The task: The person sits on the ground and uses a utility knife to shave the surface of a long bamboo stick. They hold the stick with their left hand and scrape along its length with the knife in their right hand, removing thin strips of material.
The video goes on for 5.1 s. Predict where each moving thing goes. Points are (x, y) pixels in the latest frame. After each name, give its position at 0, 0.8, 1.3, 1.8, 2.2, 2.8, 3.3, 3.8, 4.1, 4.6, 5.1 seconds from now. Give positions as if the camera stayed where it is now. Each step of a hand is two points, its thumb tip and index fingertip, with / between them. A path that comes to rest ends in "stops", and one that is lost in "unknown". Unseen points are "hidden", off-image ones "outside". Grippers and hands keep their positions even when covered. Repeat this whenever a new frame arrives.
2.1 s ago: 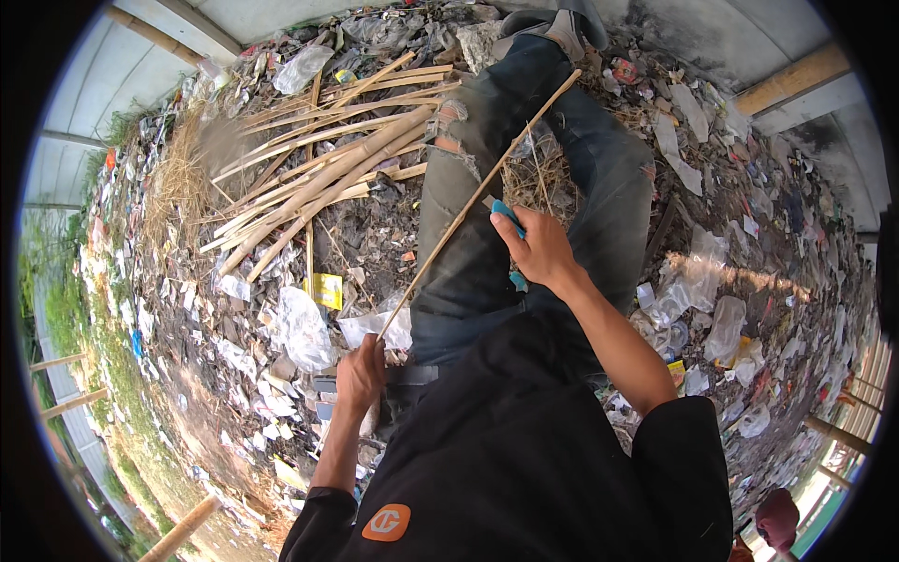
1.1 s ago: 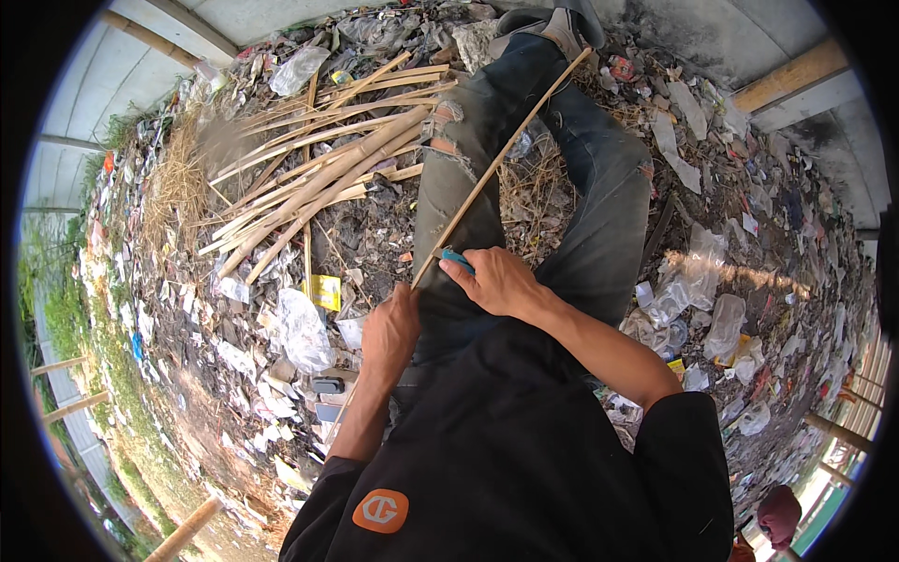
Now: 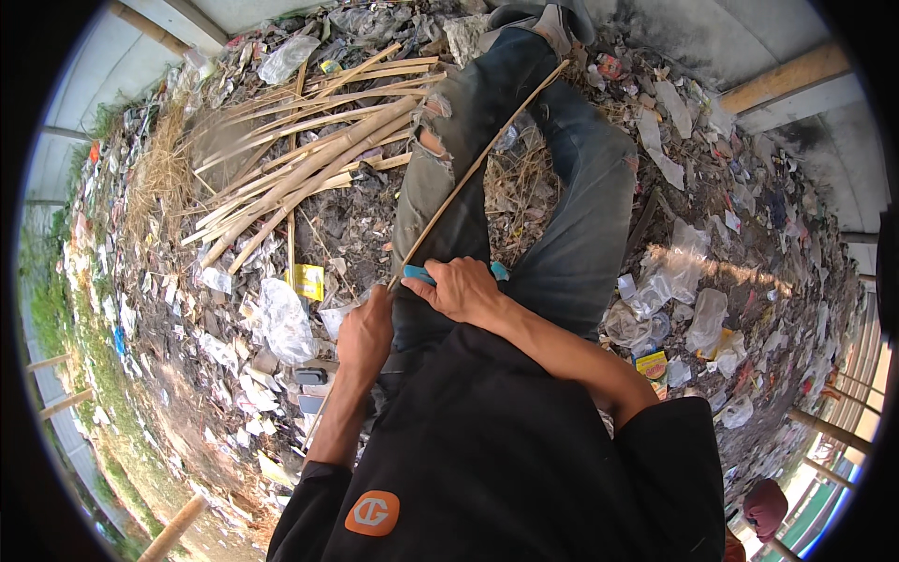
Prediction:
long thin bamboo stick: (431, 223) (420, 252) (422, 267) (415, 264) (417, 260) (414, 259) (421, 257) (424, 252) (425, 250) (440, 227) (444, 221)
blue utility knife: (420, 275) (435, 262) (511, 202) (501, 182) (488, 213) (463, 207) (489, 200) (488, 202) (582, 107) (474, 199) (471, 220)
left hand: (388, 297)/(381, 302) (368, 353)/(366, 351) (357, 382)/(358, 382) (347, 370)/(346, 371) (352, 363)/(350, 366) (343, 359)/(338, 366) (347, 353)/(344, 358) (347, 351)/(344, 357) (353, 348)/(353, 353) (366, 336)/(365, 347) (404, 279)/(395, 264)
right hand: (408, 282)/(441, 284) (423, 266)/(453, 274) (492, 201)/(502, 215) (480, 179)/(490, 177) (479, 213)/(500, 226) (457, 213)/(485, 218) (479, 201)/(508, 212) (480, 204)/(511, 212) (566, 105)/(578, 138) (443, 214)/(473, 192) (459, 220)/(481, 234)

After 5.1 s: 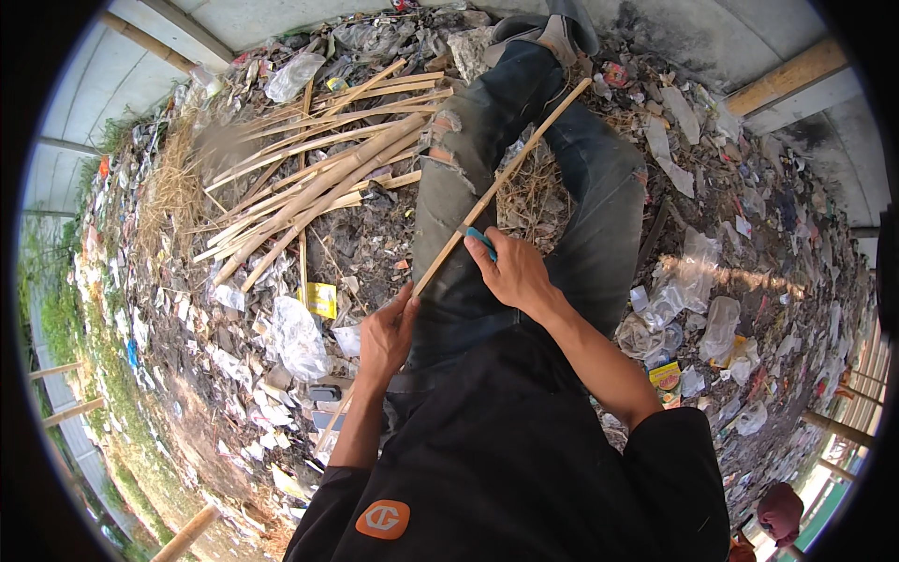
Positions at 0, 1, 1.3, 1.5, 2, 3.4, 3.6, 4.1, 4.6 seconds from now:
long thin bamboo stick: (454, 242) (436, 278) (437, 283) (439, 279) (425, 293) (425, 255) (422, 258) (420, 256) (433, 247)
blue utility knife: (480, 240) (469, 251) (473, 263) (466, 276) (542, 182) (555, 124) (648, 106) (562, 121) (485, 209)
left hand: (415, 300)/(406, 286) (393, 372)/(389, 357) (392, 376)/(393, 365) (390, 371)/(389, 362) (369, 383)/(371, 374) (358, 343)/(361, 336) (350, 348)/(352, 343) (355, 345)/(365, 346) (370, 327)/(368, 317)
right hand: (468, 242)/(490, 254) (458, 256)/(482, 264) (460, 274)/(484, 270) (454, 282)/(481, 278) (532, 184)/(542, 206) (544, 122)/(573, 144) (621, 97)/(632, 122) (551, 127)/(559, 146) (476, 210)/(493, 228)

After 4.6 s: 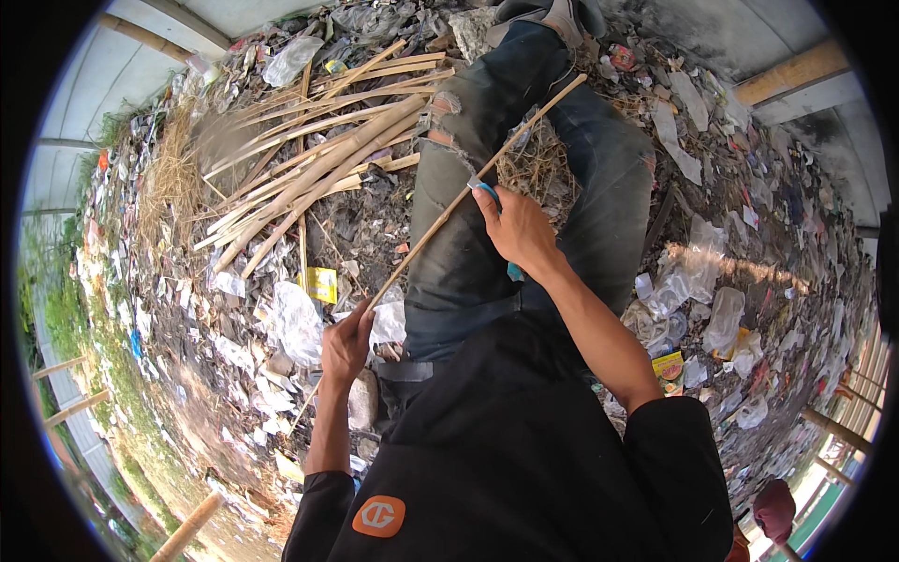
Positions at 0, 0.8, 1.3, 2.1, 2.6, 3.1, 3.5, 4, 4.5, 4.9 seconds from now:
long thin bamboo stick: (433, 230) (441, 218) (445, 217) (446, 217) (447, 216) (449, 208) stops
blue utility knife: (486, 192) (470, 210) (493, 182) (468, 215) (463, 225) (470, 210) (493, 170) (495, 244) (498, 195) (461, 227)
left hand: (368, 313)/(367, 303) (386, 293)/(382, 281) (390, 291)/(384, 279) (396, 289)/(389, 281) (400, 284)/(393, 274) (401, 277)/(397, 276) (395, 278)/(395, 287) (396, 282)/(399, 295) (399, 284)/(397, 294) (403, 278)/(398, 295)
right hand: (477, 193)/(495, 211) (466, 206)/(485, 236) (478, 185)/(498, 211) (467, 197)/(485, 223) (466, 205)/(487, 224) (471, 192)/(491, 216) (484, 170)/(500, 204) (474, 215)/(512, 242) (473, 197)/(486, 184) (446, 233)/(459, 225)

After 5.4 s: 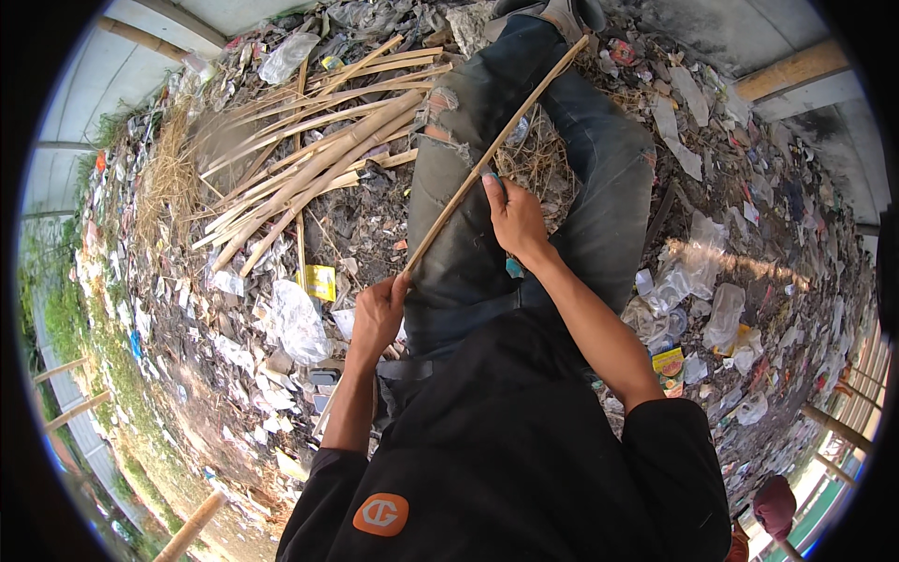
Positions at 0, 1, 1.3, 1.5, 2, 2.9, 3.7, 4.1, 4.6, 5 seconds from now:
long thin bamboo stick: (452, 205) (453, 208) (456, 199) (457, 200) (459, 197) (459, 197) (459, 189) stops
blue utility knife: (494, 183) (491, 182) (488, 187) (496, 177) (485, 189) (486, 184) (463, 207) (492, 172) (487, 233) (485, 190)
left hand: (403, 274)/(401, 289) (406, 275)/(404, 290) (409, 271)/(403, 289) (409, 275)/(403, 292) (412, 267)/(405, 288) (418, 269)/(404, 284) (418, 264)/(406, 278) (420, 263)/(407, 279) stops
right hand: (486, 179)/(491, 195) (482, 178)/(487, 200) (484, 183)/(488, 211) (489, 174)/(492, 196) (479, 188)/(483, 210) (474, 182)/(492, 206) (455, 207)/(478, 229) (480, 169)/(501, 196) (467, 207)/(499, 239) (474, 188)/(491, 209)

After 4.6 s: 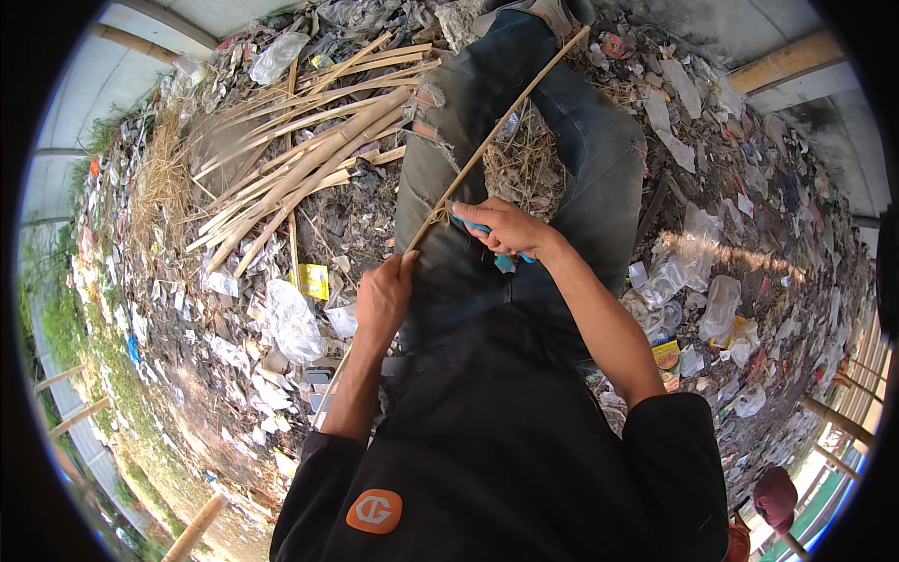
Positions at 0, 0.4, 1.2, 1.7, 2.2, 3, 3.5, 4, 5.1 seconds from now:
long thin bamboo stick: (454, 185) (454, 185) (460, 183) (466, 176) (467, 173) (475, 168) (498, 172) (508, 176) (254, 137)
blue utility knife: (478, 228) (475, 184) (480, 175) (494, 154) (473, 190) (512, 181) (533, 171) (532, 185) (343, 186)
left hand: (413, 254)/(401, 271) (413, 253)/(402, 273) (415, 241)/(398, 272) (417, 236)/(402, 272) (420, 236)/(405, 273) (418, 239)/(417, 280) (488, 455)/(75, 134) unknown
right hand: (457, 201)/(490, 233) (464, 183)/(482, 204) (470, 175)/(488, 201) (486, 157)/(501, 184) (467, 186)/(483, 215) (490, 177)/(487, 193) (496, 165)/(499, 185) (494, 179)/(499, 198) (309, 203)/(320, 200)

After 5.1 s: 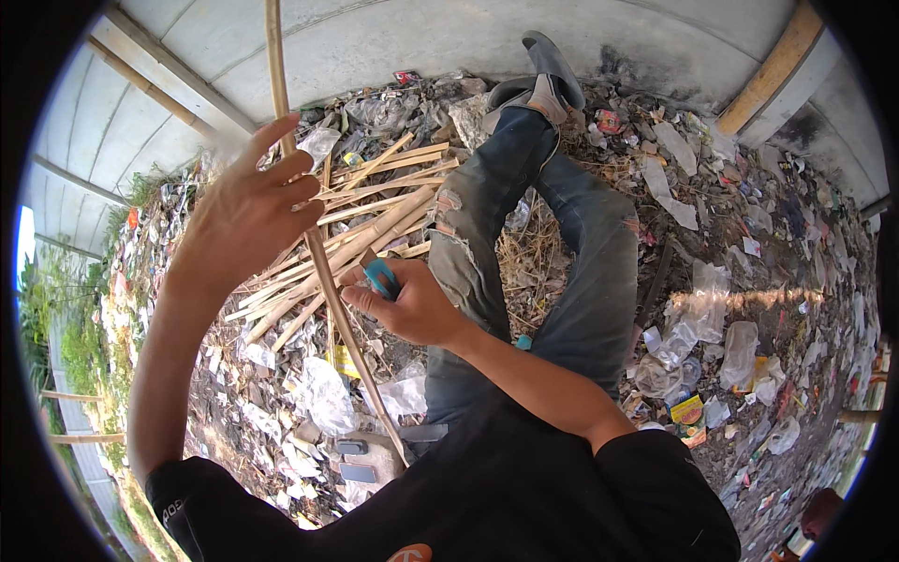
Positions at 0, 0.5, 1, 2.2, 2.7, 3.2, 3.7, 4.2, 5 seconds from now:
long thin bamboo stick: (312, 236) (181, 184) (482, 262) (483, 260) (499, 291) (520, 268) (528, 267) (519, 259) (523, 288)
blue utility knife: (381, 278) (471, 239) (464, 312) (486, 295) (591, 201) (615, 188) (629, 179) (643, 191) (704, 162)
left hand: (294, 209)/(304, 207) (178, 198)/(173, 209) (441, 313)/(437, 311) (440, 324)/(448, 328) (444, 355)/(449, 362) (454, 335)/(466, 343) (459, 334)/(478, 347) (446, 329)/(464, 338) (412, 361)/(421, 368)
right hand: (354, 290)/(362, 288) (467, 231)/(454, 241) (457, 318)/(476, 317) (477, 303)/(499, 292) (580, 200)/(594, 205) (604, 189)/(622, 197) (615, 181)/(636, 188) (627, 200)/(646, 195) (703, 164)/(702, 180)

